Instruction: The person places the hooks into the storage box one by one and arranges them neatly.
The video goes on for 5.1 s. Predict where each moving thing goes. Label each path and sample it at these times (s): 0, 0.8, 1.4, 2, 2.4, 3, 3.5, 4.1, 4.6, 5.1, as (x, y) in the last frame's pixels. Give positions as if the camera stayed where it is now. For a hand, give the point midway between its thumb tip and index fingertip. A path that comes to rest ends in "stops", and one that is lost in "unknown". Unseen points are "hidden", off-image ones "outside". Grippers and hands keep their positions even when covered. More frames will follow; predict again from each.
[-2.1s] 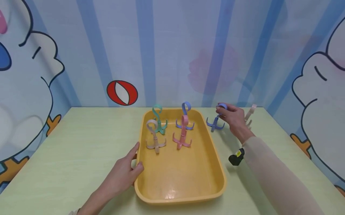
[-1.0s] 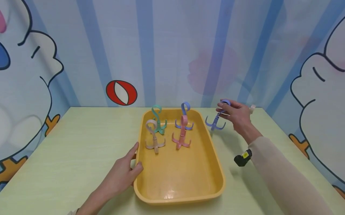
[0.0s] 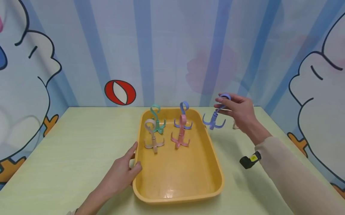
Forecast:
blue plastic four-prong hook: (215, 115) (201, 119) (190, 124) (176, 131) (166, 140) (158, 147) (154, 152) (152, 159) stops
right hand: (214, 98) (200, 102) (189, 106) (174, 114) (163, 123) (154, 131) (150, 135) (148, 144) (148, 144) (149, 137)

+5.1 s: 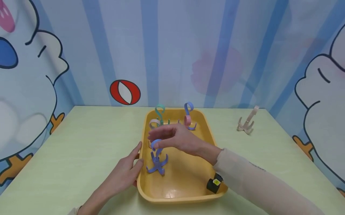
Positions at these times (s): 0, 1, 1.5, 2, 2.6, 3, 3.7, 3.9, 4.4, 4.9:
right hand: (154, 137) (176, 121) (191, 117) (203, 114) (217, 114) (224, 114) (237, 116) (239, 116) (243, 115) (249, 114)

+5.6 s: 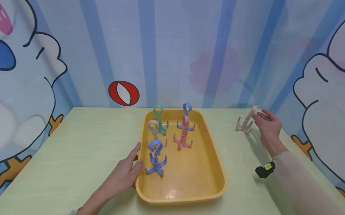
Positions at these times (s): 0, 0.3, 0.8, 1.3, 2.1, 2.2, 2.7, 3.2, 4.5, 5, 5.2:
beige plastic four-prong hook: (247, 119) (248, 119) (247, 120) (247, 119) (244, 119) (244, 119) (240, 119) (237, 119) (223, 123) (215, 126) (212, 129)
right hand: (251, 111) (248, 109) (245, 108) (245, 107) (243, 107) (243, 107) (240, 106) (235, 105) (224, 108) (216, 112) (213, 115)

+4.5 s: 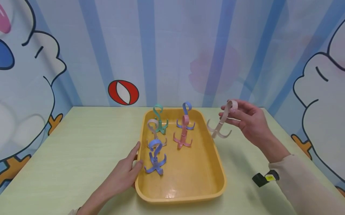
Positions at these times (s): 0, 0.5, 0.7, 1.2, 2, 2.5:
beige plastic four-prong hook: (222, 122) (214, 125) (211, 128) (204, 138) (194, 153) (192, 157)
right hand: (224, 107) (216, 111) (213, 114) (204, 125) (194, 137) (192, 142)

